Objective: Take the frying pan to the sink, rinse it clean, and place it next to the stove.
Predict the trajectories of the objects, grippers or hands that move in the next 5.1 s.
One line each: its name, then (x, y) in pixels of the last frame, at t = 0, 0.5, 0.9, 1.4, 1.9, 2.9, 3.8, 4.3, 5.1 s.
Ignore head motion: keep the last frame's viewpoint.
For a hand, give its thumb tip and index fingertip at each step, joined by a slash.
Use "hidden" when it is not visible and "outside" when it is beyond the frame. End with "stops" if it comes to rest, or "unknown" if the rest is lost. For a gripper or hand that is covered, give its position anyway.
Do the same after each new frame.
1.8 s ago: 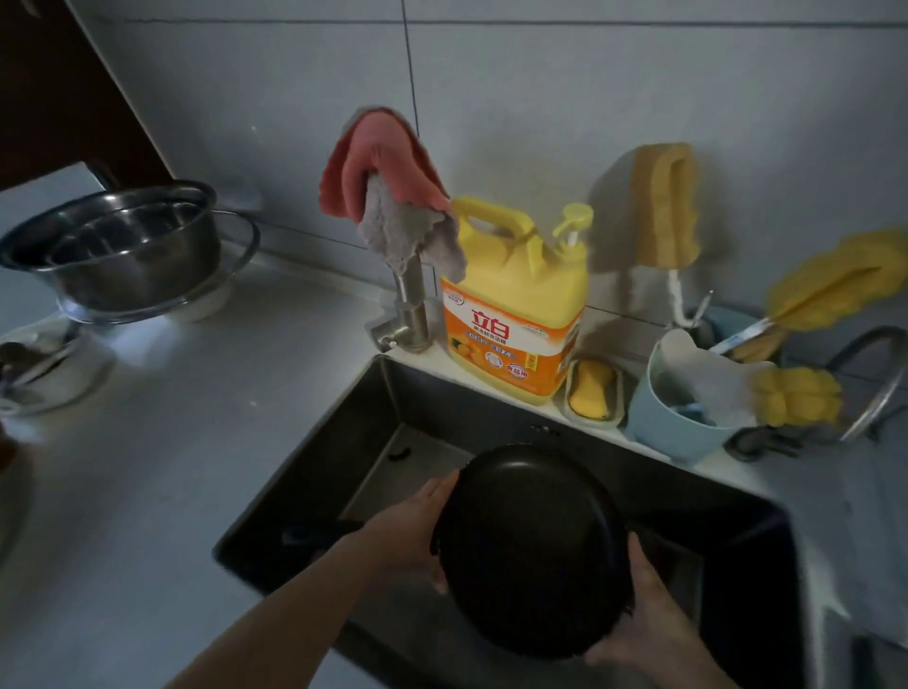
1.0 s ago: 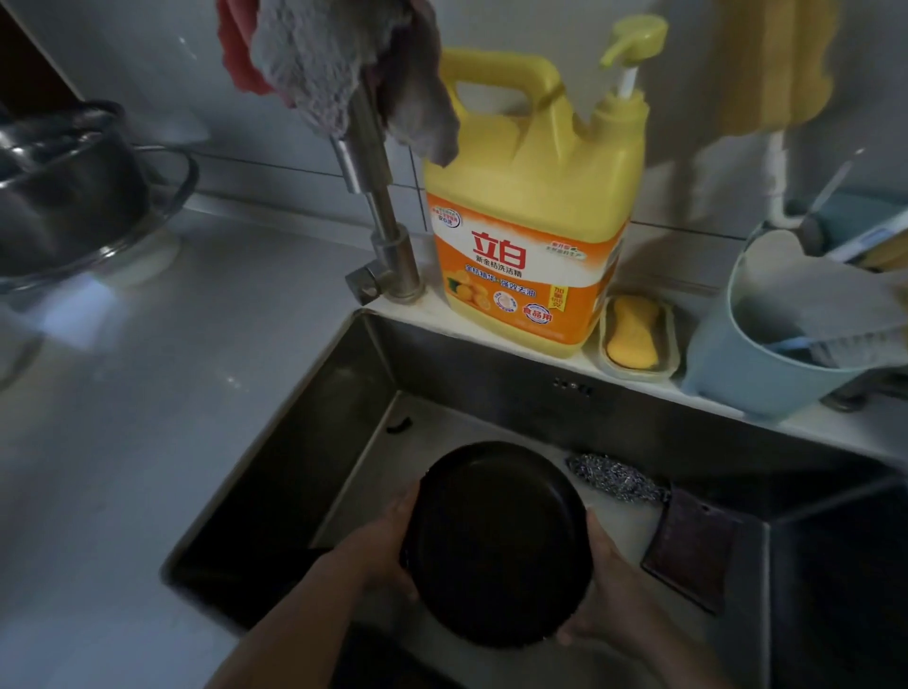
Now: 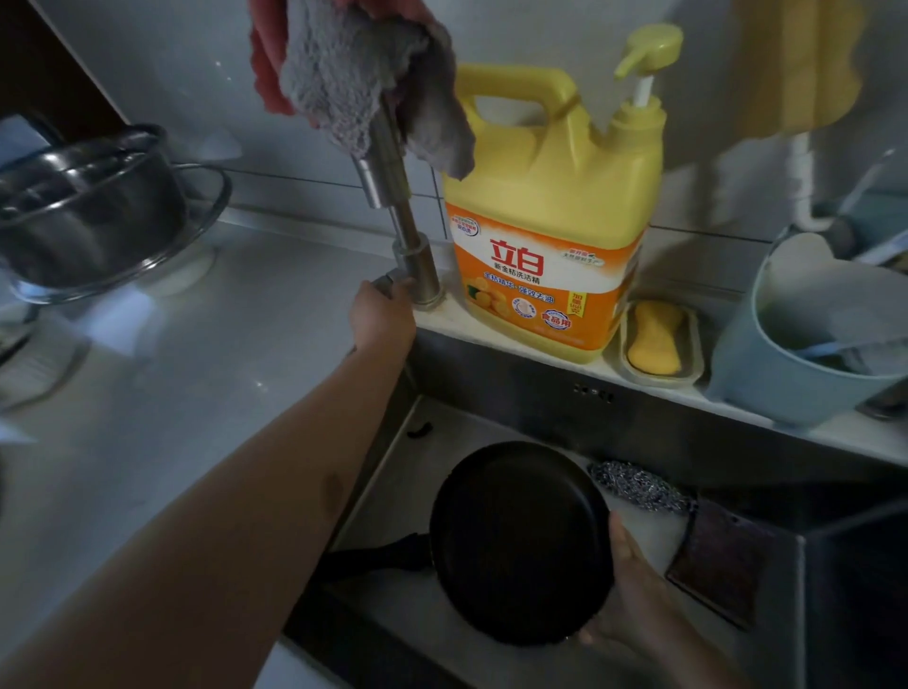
black frying pan: (521, 543) (520, 541) (520, 541) (520, 541) (521, 541) (521, 536) (526, 524) (539, 521) (529, 481)
left hand: (394, 282)/(388, 295) (381, 289)/(381, 299) (382, 287)/(387, 289) (381, 288)/(387, 290) (384, 292)/(383, 290) (443, 593)/(426, 482) (442, 571)/(445, 449) (423, 564)/(462, 428) (380, 560)/(410, 398)
right hand: (570, 636)/(615, 501) (569, 625)/(616, 502) (570, 625)/(621, 501) (572, 628)/(618, 500) (572, 635)/(617, 501) (578, 623)/(610, 497) (586, 642)/(617, 483) (629, 647)/(657, 485) (668, 641)/(646, 380)

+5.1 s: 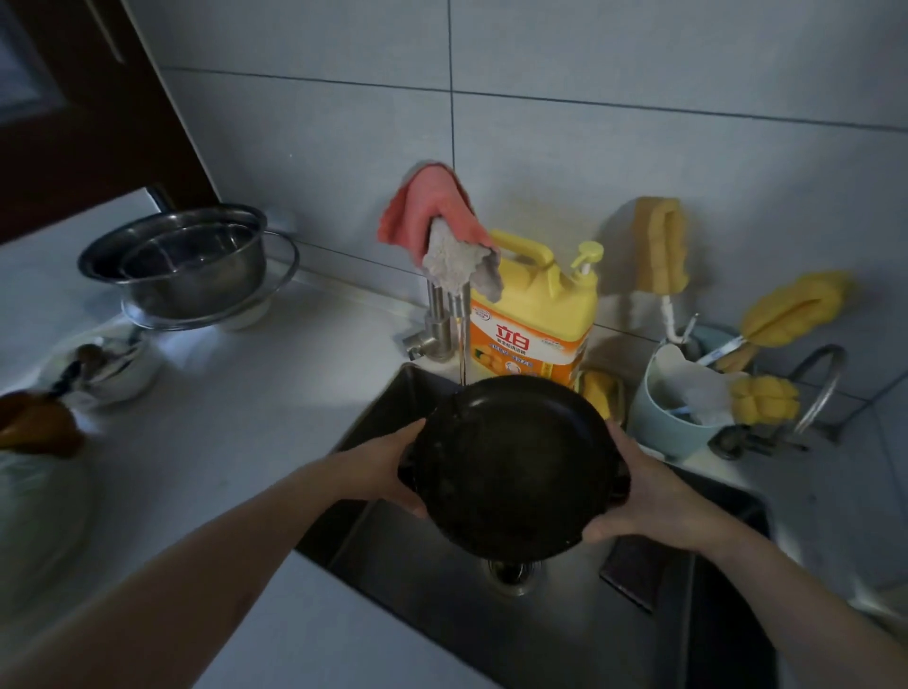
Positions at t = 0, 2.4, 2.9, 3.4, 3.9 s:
black frying pan: (516, 469) (455, 448) (513, 464) (462, 468) (534, 434)
left hand: (424, 513)/(447, 418) (369, 463)/(414, 364) (417, 504)/(440, 413) (382, 486)/(408, 387) (458, 481)/(430, 384)
right hand: (583, 545)/(582, 417) (486, 571)/(536, 443) (577, 526)/(571, 400) (504, 574)/(545, 452) (580, 522)/(646, 404)

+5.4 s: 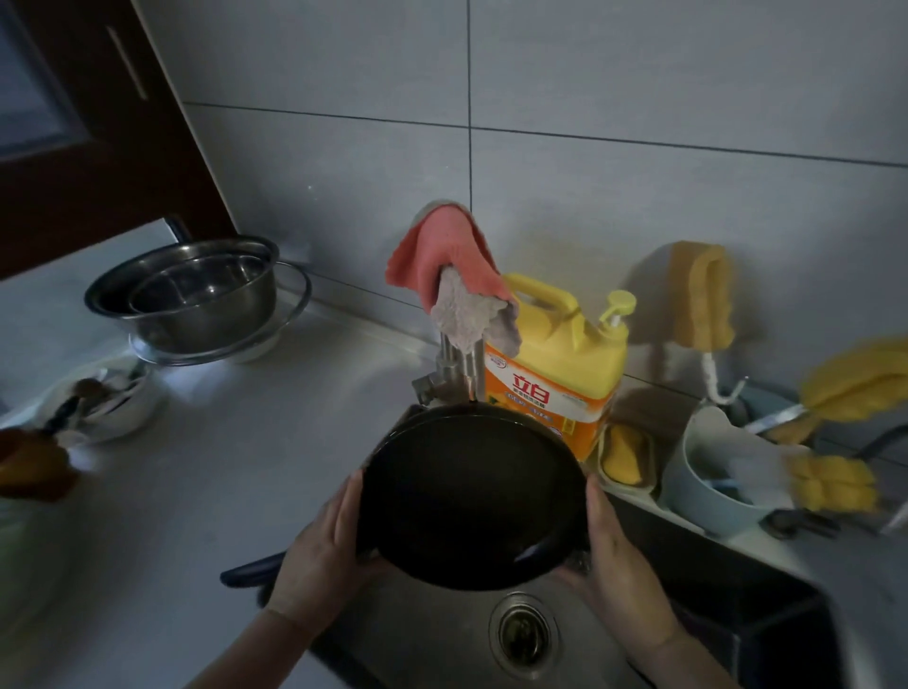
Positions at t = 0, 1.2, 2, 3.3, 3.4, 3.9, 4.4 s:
black frying pan: (474, 497) (513, 478) (465, 475) (437, 482) (468, 483) (517, 491) (419, 481)
left hand: (398, 554)/(358, 461) (428, 520)/(392, 445) (395, 525)/(352, 446) (384, 537)/(331, 464) (406, 530)/(361, 457) (435, 528)/(404, 449) (361, 532)/(312, 464)
right hand: (537, 590)/(586, 466) (571, 577)/(609, 449) (533, 551)/(577, 440) (519, 549)/(558, 444) (542, 555)/(587, 451) (582, 583)/(633, 466) (496, 549)/(535, 448)

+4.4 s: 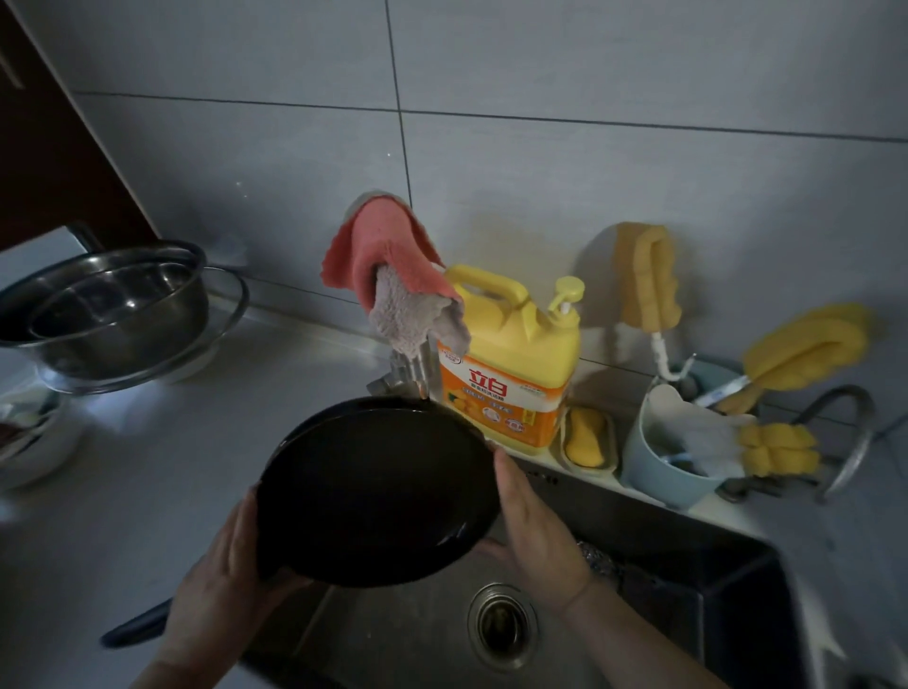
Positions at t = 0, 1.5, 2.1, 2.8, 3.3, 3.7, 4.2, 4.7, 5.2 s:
black frying pan: (377, 492) (425, 573) (495, 534) (434, 542) (491, 557) (429, 563) (495, 518) (518, 456) (562, 318)
left hand: (317, 555)/(258, 488) (329, 555)/(381, 482) (396, 601)/(402, 471) (329, 555)/(385, 442) (379, 601)/(398, 477) unknown
right hand: (464, 550)/(494, 443) outside/(491, 570) (585, 622)/(560, 457) outside/(502, 534) (593, 662)/(544, 488) (495, 675)/(511, 547) (564, 608)/(614, 473) (623, 535)/(720, 427) (701, 466)/(878, 330)

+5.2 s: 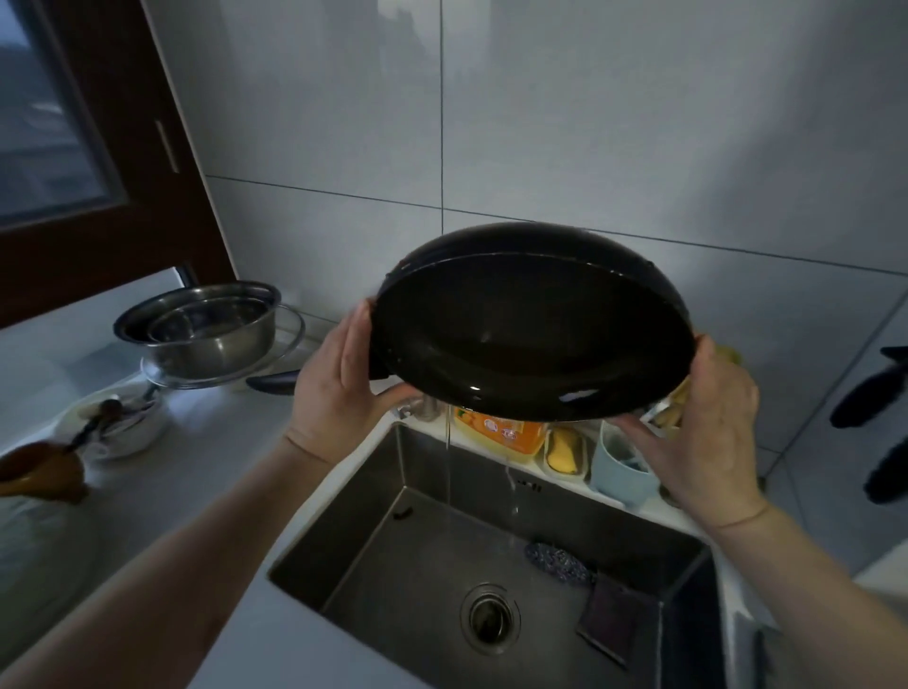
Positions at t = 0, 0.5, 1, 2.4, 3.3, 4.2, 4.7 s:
black frying pan: (531, 324) (563, 448) (557, 565) (526, 650) (529, 649) (527, 648) (528, 611)
left hand: (423, 378)/(370, 295) (467, 498)/(449, 388) (486, 593)/(493, 483) (457, 616)/(449, 565) (443, 415)/(428, 399) (462, 674)/(469, 574) (461, 629)/(483, 534)
right hand: (597, 401)/(678, 338) (619, 543)/(699, 445) (601, 666)/(663, 561) outside/(607, 630) outside/(610, 627) outside/(605, 622) outside/(609, 593)

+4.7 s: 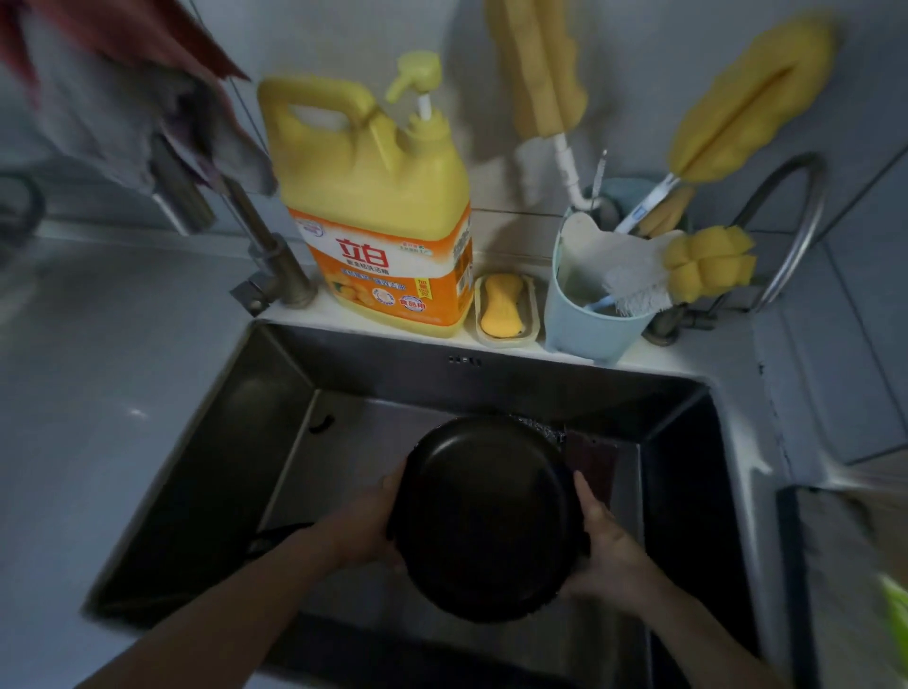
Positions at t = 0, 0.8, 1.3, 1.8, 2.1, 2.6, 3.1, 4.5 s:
black frying pan: (487, 519) (559, 388) hidden hidden hidden hidden hidden hidden
left hand: (408, 560)/(413, 445) (409, 500)/(304, 276) unknown
right hand: (550, 595)/(582, 467) (670, 536)/(866, 326) unknown

